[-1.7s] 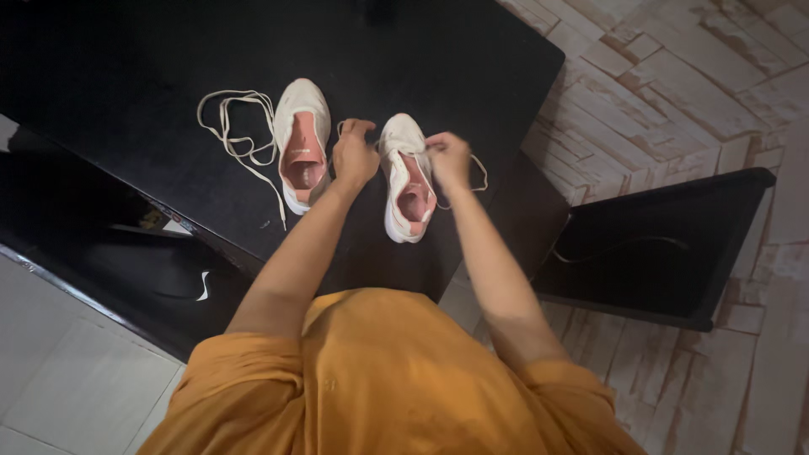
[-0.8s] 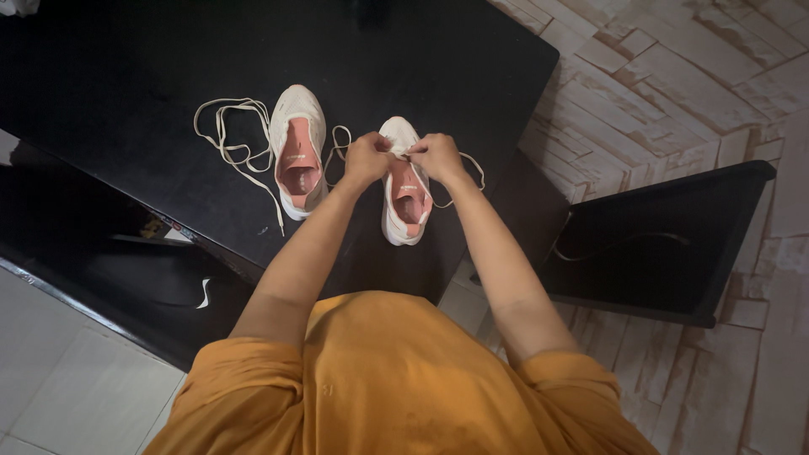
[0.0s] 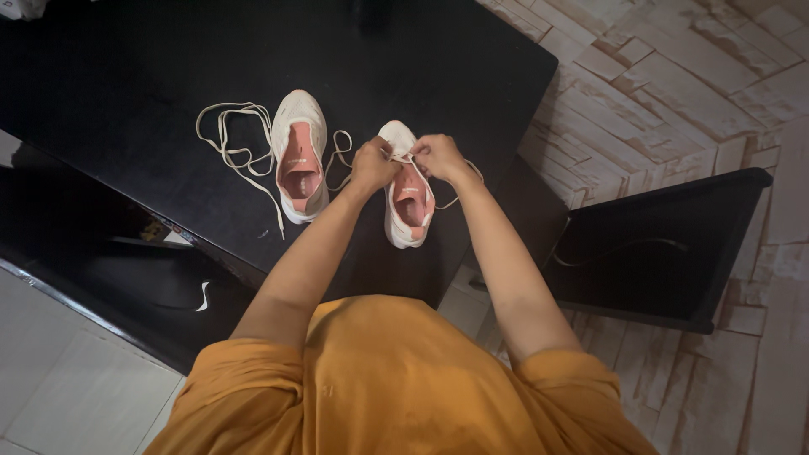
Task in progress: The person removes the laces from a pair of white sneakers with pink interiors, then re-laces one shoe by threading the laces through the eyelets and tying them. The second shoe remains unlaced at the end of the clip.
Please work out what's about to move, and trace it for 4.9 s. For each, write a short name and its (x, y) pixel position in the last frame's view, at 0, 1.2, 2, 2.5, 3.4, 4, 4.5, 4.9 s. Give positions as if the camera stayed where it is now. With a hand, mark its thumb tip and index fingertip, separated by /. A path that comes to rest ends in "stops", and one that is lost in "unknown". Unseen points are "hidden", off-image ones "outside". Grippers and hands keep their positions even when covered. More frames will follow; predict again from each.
white shoelace: (410, 158) (411, 159) (412, 148) (419, 144) (416, 147) (421, 152) (438, 148) (427, 149)
right hand: (417, 155)/(412, 152) (415, 157)/(415, 151) (425, 143)/(425, 136) (432, 128)/(437, 131) (421, 149)/(422, 150) (418, 157)/(412, 152) (463, 134)/(457, 124) (440, 155)/(434, 143)

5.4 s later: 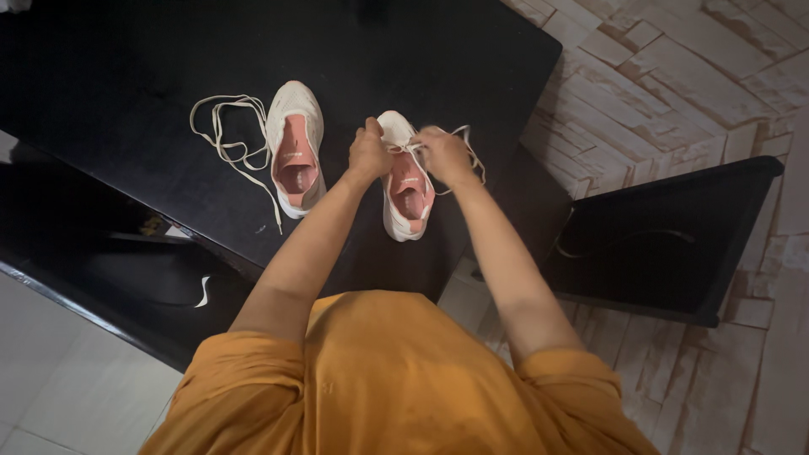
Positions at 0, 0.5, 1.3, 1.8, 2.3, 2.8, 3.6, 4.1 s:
left hand: (398, 154)/(379, 131) (390, 156)/(382, 135) (410, 155)/(399, 148) (410, 157)/(412, 154) (414, 161)/(415, 156) (413, 156)/(414, 156) (416, 155)/(415, 150) (412, 154)/(398, 138)
right hand: (428, 146)/(417, 138) (472, 130)/(459, 125) (422, 151)/(418, 151) (428, 151)/(424, 148) (427, 151)/(420, 147) (429, 150)/(425, 148) (433, 150)/(427, 147) (444, 147)/(439, 136)

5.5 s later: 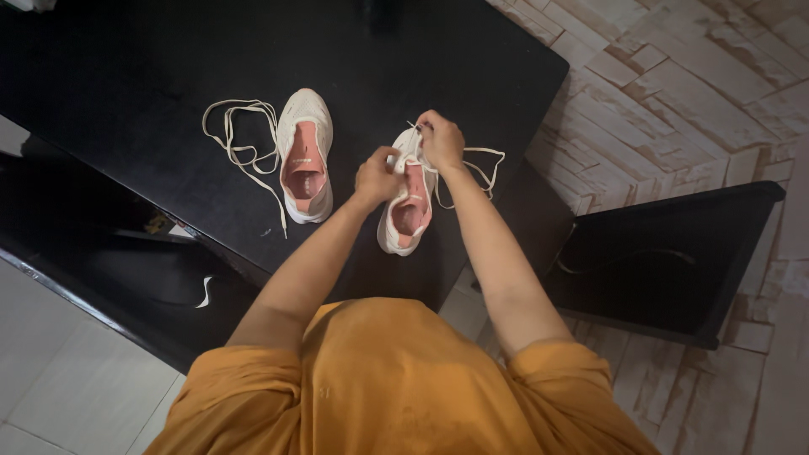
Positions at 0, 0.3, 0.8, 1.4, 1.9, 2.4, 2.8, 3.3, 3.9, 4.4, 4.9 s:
white shoelace: (465, 164) (471, 162) (424, 158) (425, 153) (405, 149) (401, 156) (408, 155) (409, 156) (399, 160) stops
left hand: (403, 177)/(396, 157) (401, 154)/(402, 149) (367, 108)/(367, 104) (382, 141)/(392, 138) (353, 103)/(352, 105) (360, 117)/(374, 97) (390, 152)/(395, 149) (398, 151)/(390, 145) (395, 164)/(397, 167) (400, 173)/(400, 166) (396, 164)/(395, 164)
right hand: (422, 126)/(420, 121) (422, 172)/(435, 163) (431, 180)/(442, 161) (431, 181)/(441, 168) (429, 187)/(437, 184) (428, 186)/(438, 182) (422, 179)/(436, 180) (425, 172)/(422, 165) (411, 165)/(409, 165) stops

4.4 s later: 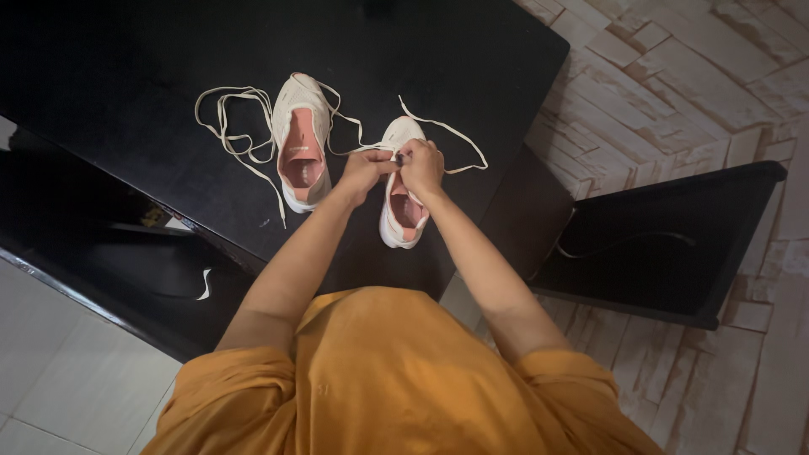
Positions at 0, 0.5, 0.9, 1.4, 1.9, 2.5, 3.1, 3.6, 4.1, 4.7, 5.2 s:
white sneaker with pink interior: (302, 142) (302, 142) (302, 142) (302, 142) (302, 142) (302, 142) (302, 142) (302, 142) (323, 136) (343, 148) (358, 152)
white sneaker with pink interior: (404, 182) (402, 185) (407, 187) (409, 185) (413, 193) (413, 193) (413, 193) (413, 193) (422, 174) (413, 155) (429, 165)
white shoelace: (392, 154) (390, 154) (391, 156) (383, 141) (392, 129) (480, 117) (519, 69) (470, 135) (465, 131) stops
left hand: (394, 165)/(394, 158) (391, 157)/(390, 156) (390, 161)/(390, 159) (370, 129)/(374, 127) (385, 147)/(386, 141) (430, 117)/(428, 117) (449, 86)/(455, 74) (391, 126)/(395, 118) (325, 124)/(305, 103) (326, 150)/(329, 143) (277, 141)/(278, 133)
right hand: (406, 156)/(404, 156) (403, 156)/(402, 154) (403, 159)/(402, 157) (417, 171)/(421, 153) (428, 133)/(428, 127) (518, 68)/(531, 60) (531, 58)/(528, 47) (470, 136)/(470, 127) (413, 166)/(414, 140) (410, 139)/(413, 128) (366, 143)/(373, 130)

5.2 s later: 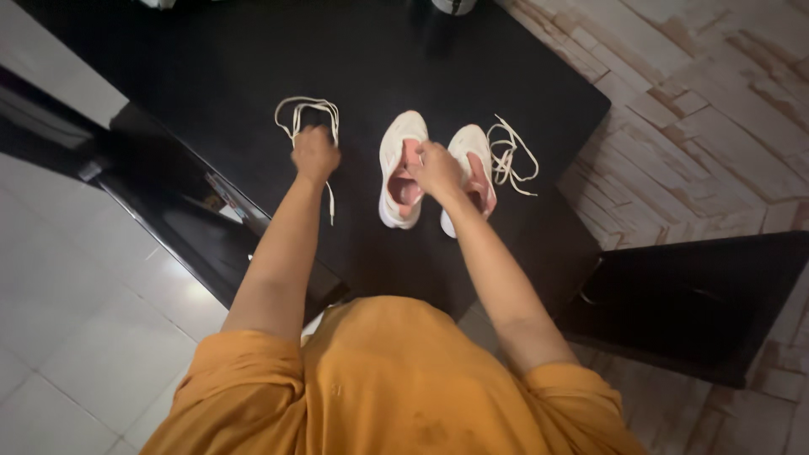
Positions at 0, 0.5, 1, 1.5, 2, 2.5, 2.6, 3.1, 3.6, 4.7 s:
white shoelace: (310, 126) (309, 125) (407, 126) (449, 123) (430, 153) (477, 132) (476, 132) (426, 137) (453, 118) (395, 103)
left hand: (327, 146)/(328, 140) (361, 110)/(364, 108) (393, 119)/(398, 114) (360, 114)/(360, 114) (429, 128)/(426, 132) (384, 138)/(383, 147) (385, 136)/(384, 145) (409, 140)/(409, 147) (379, 150)/(379, 152) (393, 140)/(392, 141)
right hand: (411, 162)/(418, 151) (411, 141)/(411, 119) (462, 116)/(456, 109) (604, 113)/(610, 104) (437, 136)/(434, 113) (548, 110)/(538, 105) (540, 106)/(534, 102) (438, 122)/(434, 122) (487, 98)/(483, 97) (416, 156)/(410, 149)

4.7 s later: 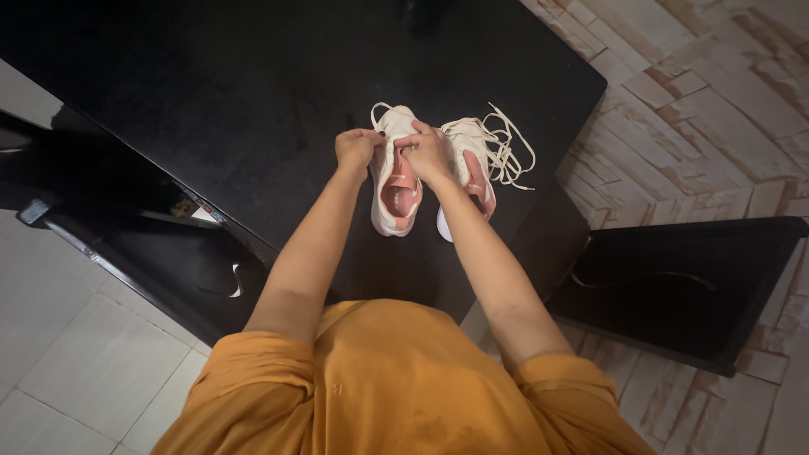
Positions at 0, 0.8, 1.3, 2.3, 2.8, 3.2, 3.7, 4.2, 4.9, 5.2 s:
white shoelace: (383, 110) (384, 109) (381, 110) (398, 115) (399, 112) (403, 115) (402, 118) (406, 120) (397, 167) (402, 160)
left hand: (380, 136)/(380, 136) (382, 137)/(379, 139) (383, 142)/(379, 143) (384, 150)/(377, 147) (385, 143)/(376, 140) (391, 158)/(381, 154) (390, 154)/(387, 147) stops
right hand: (405, 152)/(398, 145) (404, 155)/(395, 144) (405, 156)/(394, 145) (398, 158)/(398, 147) (398, 158)/(397, 145) (399, 155)/(396, 146) (399, 154)/(403, 155) (399, 155)/(402, 156) (406, 201)/(413, 200) (410, 190)/(412, 184)

